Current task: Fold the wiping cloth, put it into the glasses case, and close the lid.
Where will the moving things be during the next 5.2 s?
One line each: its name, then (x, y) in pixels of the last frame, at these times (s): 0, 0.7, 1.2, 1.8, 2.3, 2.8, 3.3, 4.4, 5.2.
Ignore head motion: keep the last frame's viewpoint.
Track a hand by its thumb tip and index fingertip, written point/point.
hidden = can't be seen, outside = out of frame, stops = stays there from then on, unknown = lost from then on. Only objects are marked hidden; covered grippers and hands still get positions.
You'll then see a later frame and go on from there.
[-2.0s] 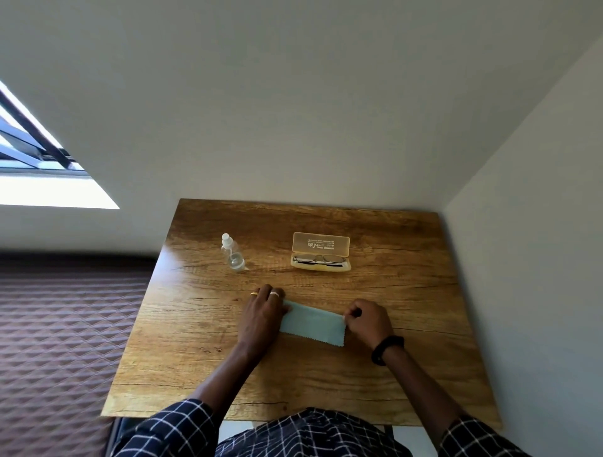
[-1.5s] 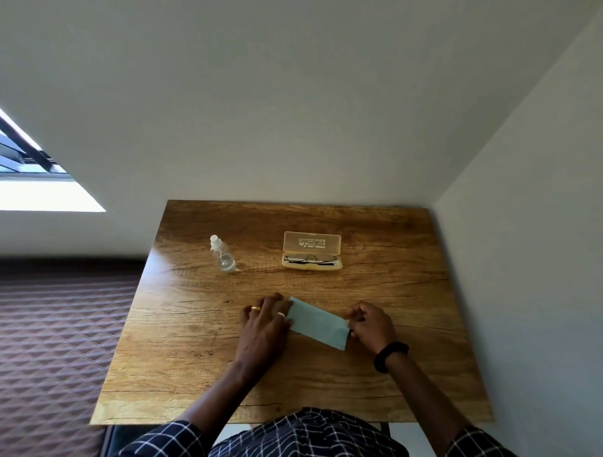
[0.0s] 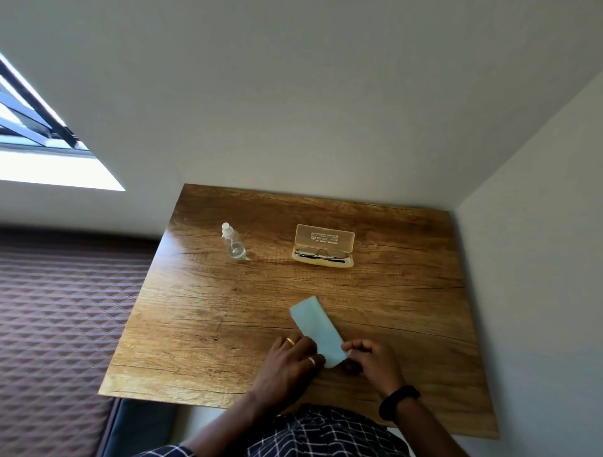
light blue wiping cloth: (318, 330) (311, 325) (311, 323) (311, 321) (311, 318) (316, 325) (316, 318) (316, 309) (320, 255)
left hand: (319, 370)/(324, 360) (294, 324)/(294, 320) (292, 308)/(294, 310) (292, 301)/(292, 306) (315, 350)/(302, 337) (305, 342)/(300, 339) (303, 307)/(300, 302) (307, 310)/(305, 307) (304, 262)/(306, 255)
right hand: (349, 354)/(342, 350) (322, 324)/(318, 315) (318, 306)/(315, 306) (319, 298)/(319, 296) (333, 341)/(325, 326) (333, 342)/(331, 337) (329, 309)/(328, 309) (328, 315)/(326, 310) (333, 261)/(330, 259)

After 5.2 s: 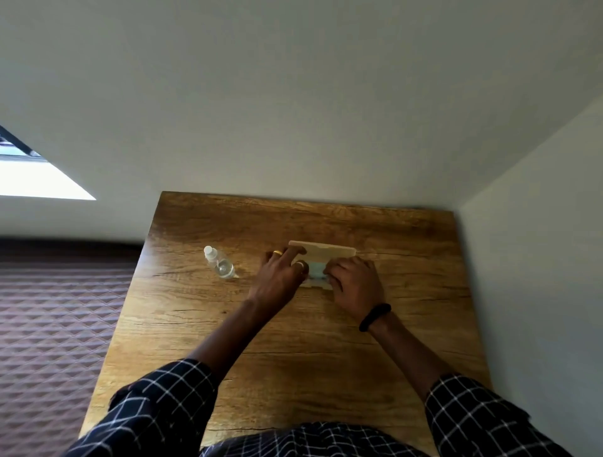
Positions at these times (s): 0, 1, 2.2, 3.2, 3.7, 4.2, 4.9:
translucent yellow glasses case: (321, 262) (321, 262) (321, 262) (320, 272) stops
left hand: (299, 279)/(300, 271) (300, 297)/(297, 256) (303, 292)/(283, 236) (296, 287)/(290, 265) (292, 290)/(289, 273) (290, 292)/(288, 274) (253, 292)/(223, 280)
right hand: (331, 278)/(327, 275) (333, 295)/(328, 279) (343, 306)/(364, 240) (342, 287)/(348, 270) (345, 290)/(346, 274) (345, 289)/(346, 276) (346, 294)/(348, 273)

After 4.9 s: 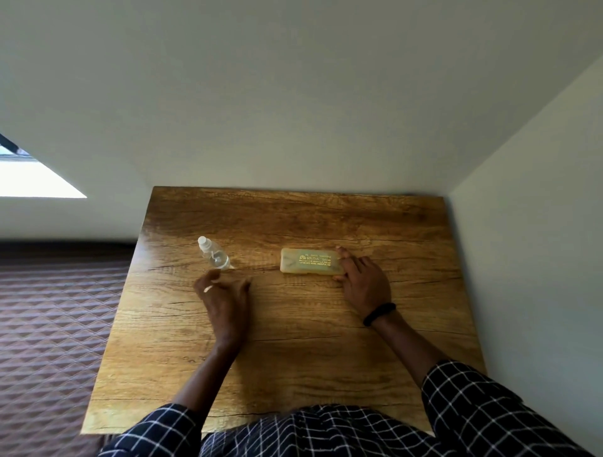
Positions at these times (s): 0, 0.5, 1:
translucent yellow glasses case: (312, 261) (321, 257) (324, 257)
small clear spray bottle: (214, 253) (265, 248) (276, 250)
left hand: (248, 282)/(218, 271) (271, 259)/(266, 248) (283, 263)/(273, 248)
right hand: (340, 280)/(341, 260) (344, 276)/(349, 251) (346, 275)/(353, 249)

